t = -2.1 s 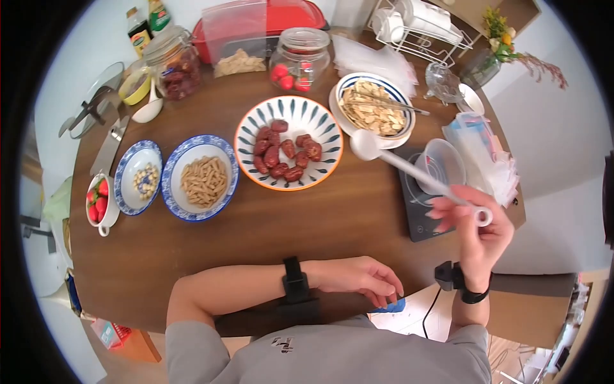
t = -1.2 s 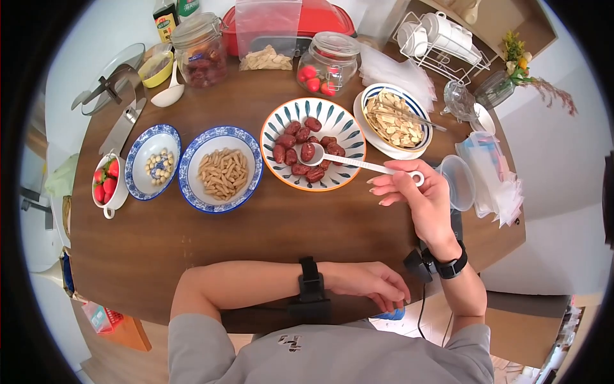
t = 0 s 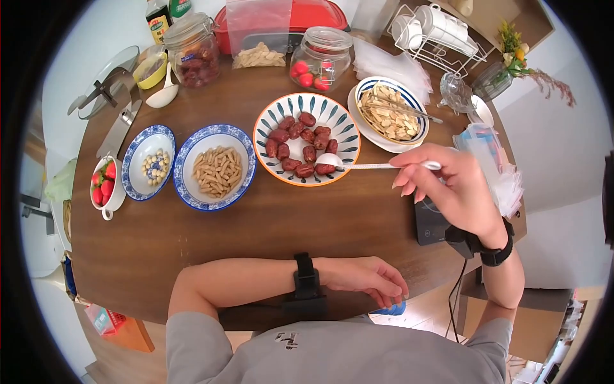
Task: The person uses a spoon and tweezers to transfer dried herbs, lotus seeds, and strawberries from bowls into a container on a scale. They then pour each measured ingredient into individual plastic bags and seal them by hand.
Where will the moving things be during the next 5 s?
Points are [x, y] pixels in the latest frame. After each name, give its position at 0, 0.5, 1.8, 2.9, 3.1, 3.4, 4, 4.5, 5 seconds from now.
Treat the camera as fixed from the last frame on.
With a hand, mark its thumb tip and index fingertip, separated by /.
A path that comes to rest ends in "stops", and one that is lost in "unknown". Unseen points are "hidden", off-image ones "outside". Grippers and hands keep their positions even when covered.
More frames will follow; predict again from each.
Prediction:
white long-handled plastic spoon: [372, 166] [368, 161] [420, 169] [352, 161] [359, 158] [384, 159] [480, 202] [403, 164] [339, 152]
dried red date: hidden hidden hidden [314, 155] [315, 152] [334, 144] [449, 177] hidden hidden
right hand: [411, 172]/[398, 166] [417, 158]/[402, 159] [452, 195]/[447, 178] [390, 165]/[379, 158] [409, 159]/[394, 155] [440, 171]/[425, 165] [505, 227]/[498, 218] [428, 204]/[422, 184] [359, 198]/[348, 174]

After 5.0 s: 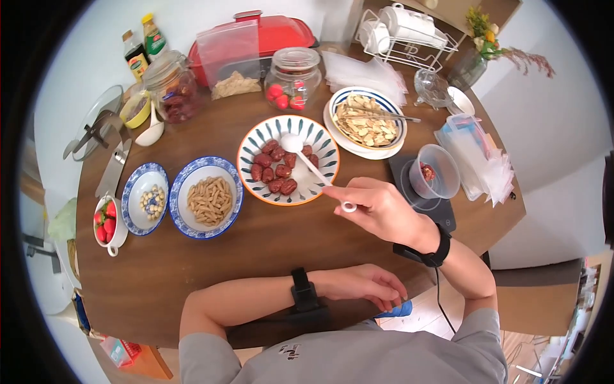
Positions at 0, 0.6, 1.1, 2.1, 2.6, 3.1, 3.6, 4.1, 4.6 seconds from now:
clear zip bag with red strip: hidden hidden [480, 159] [440, 257] [422, 269] [432, 266] [428, 278] [416, 270] [404, 271]
left hand: [397, 295]/[404, 298] [394, 294]/[404, 297] [392, 294]/[403, 295] [437, 315]/[461, 198] [430, 317]/[461, 213] [427, 320]/[475, 231] [397, 293]/[421, 285] [419, 311]/[455, 257] [416, 325]/[465, 228]
right hand: [342, 209]/[328, 189] [481, 141]/[483, 136] [500, 147]/[504, 149] [467, 283]/[478, 281] [445, 316]/[439, 288] [460, 302]/[475, 297] [448, 305]/[460, 306] [445, 308]/[463, 296] [438, 315]/[461, 298]

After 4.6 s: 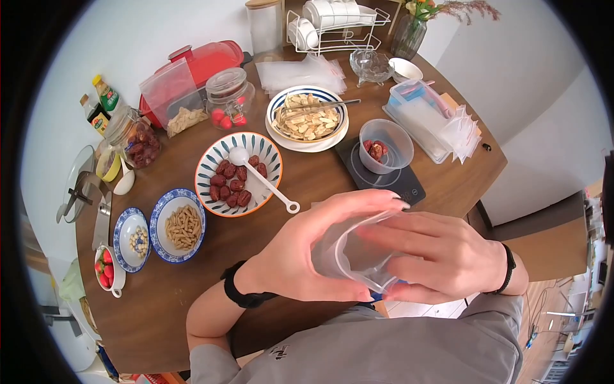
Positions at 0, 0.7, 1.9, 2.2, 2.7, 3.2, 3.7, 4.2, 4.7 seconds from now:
clear round plastic container: [386, 147] [386, 147] [403, 141] [381, 167] [366, 164] [401, 122] [380, 151] stops
clear zip bag with red strip: [353, 252] [369, 245] [354, 251] [353, 247] [354, 246] [370, 229] [354, 242] [369, 231] [367, 217]
left hand: [363, 305]/[390, 193] [387, 280]/[377, 182] [375, 254]/[363, 195] [375, 242]/[362, 191] [369, 239]/[355, 181] [380, 273]/[366, 185] [346, 294]/[362, 215] [331, 251]/[345, 218] [330, 230]/[328, 220]
right hand: [393, 292]/[413, 270] [383, 275]/[406, 262] [439, 138]/[448, 161] [432, 174]/[445, 190] [423, 198]/[442, 207] [428, 132]/[430, 152] [414, 156]/[411, 176] [416, 191]/[429, 195] [402, 238]/[389, 203]

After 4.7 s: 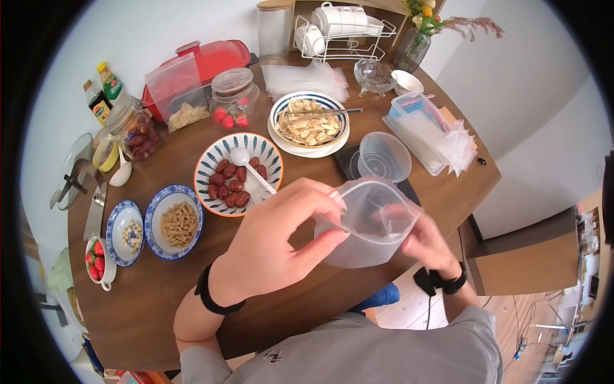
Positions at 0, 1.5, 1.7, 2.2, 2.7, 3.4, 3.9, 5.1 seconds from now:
clear zip bag with red strip: [367, 223] [359, 167] [339, 160] [375, 160] [366, 201] [341, 224] [344, 238] [379, 284]
left hand: [333, 233]/[333, 223] [336, 212]/[340, 209] [329, 197]/[340, 192] [333, 196]/[348, 193] [344, 218]/[354, 219] [328, 202]/[337, 203] [333, 227]/[338, 223] [350, 306]/[356, 287]
right hand: [399, 244]/[387, 211] [437, 173]/[441, 135] [369, 205]/[370, 199] [382, 198]/[379, 193] [383, 204]/[377, 207] [376, 223]/[372, 229] [373, 234]/[375, 238] [398, 288]/[422, 277]

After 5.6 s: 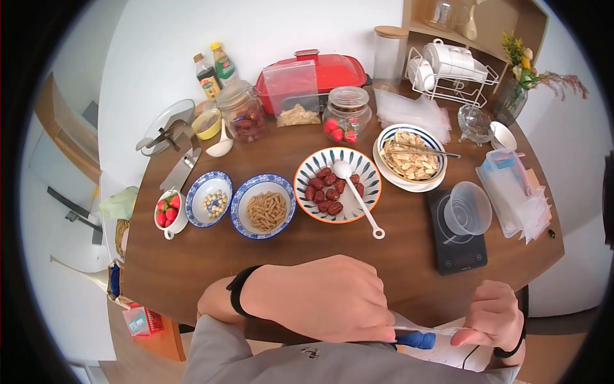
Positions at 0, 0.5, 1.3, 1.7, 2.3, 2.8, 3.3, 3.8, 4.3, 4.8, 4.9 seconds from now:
white long-handled plastic spoon: [360, 199] [360, 199] [360, 199] [360, 199] [360, 199] [360, 199] [360, 199] [360, 199] [360, 199] [377, 195] [371, 178]
clear zip bag with red strip: [422, 329] [410, 322] [356, 184] [298, 86] [292, 97] stops
left hand: [385, 337]/[389, 318] [366, 331]/[380, 313] [317, 127]/[325, 120] [273, 56]/[273, 54] [281, 75]/[283, 74] [281, 72]/[281, 72] [292, 74]/[288, 61] [289, 87]/[290, 67] [363, 319]/[376, 323] [385, 302]/[395, 316] [384, 300]/[394, 315]
right hand: [444, 346]/[479, 329] [440, 350]/[464, 333] [451, 320]/[462, 311] [450, 312]/[456, 313] [452, 310]/[454, 312] [448, 309]/[452, 310] [447, 308]/[451, 309] [438, 301]/[442, 293] [382, 258]/[365, 204] [391, 214]/[377, 187] [398, 206]/[384, 182]

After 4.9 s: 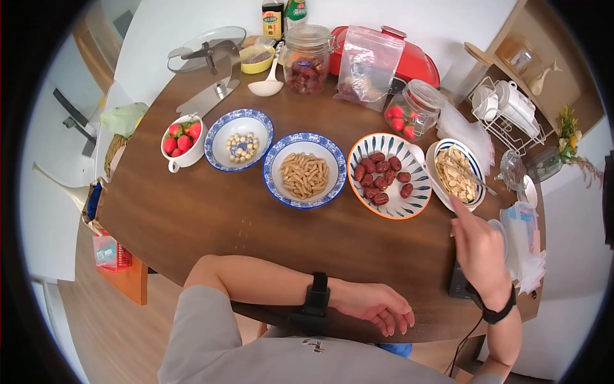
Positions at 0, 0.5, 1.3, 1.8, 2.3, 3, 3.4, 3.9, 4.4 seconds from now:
white long-handled plastic spoon: [436, 186] [343, 180] [329, 193] [334, 194] [346, 189] [442, 210] [505, 262] [505, 274] [509, 241]
spoonful of tan dried roots: hidden hidden [288, 174] [289, 172] [300, 162] [408, 161] [499, 223] [495, 242] [486, 242]
left hand: [409, 310]/[409, 325] [407, 313]/[406, 327] [405, 319]/[405, 327] stops
right hand: [457, 224]/[456, 197] [375, 220]/[360, 190] [363, 212]/[348, 216] [363, 209]/[350, 224] [382, 212]/[366, 225] [476, 248]/[457, 258] [514, 299]/[500, 302] [510, 303]/[506, 302] [522, 285]/[514, 278]

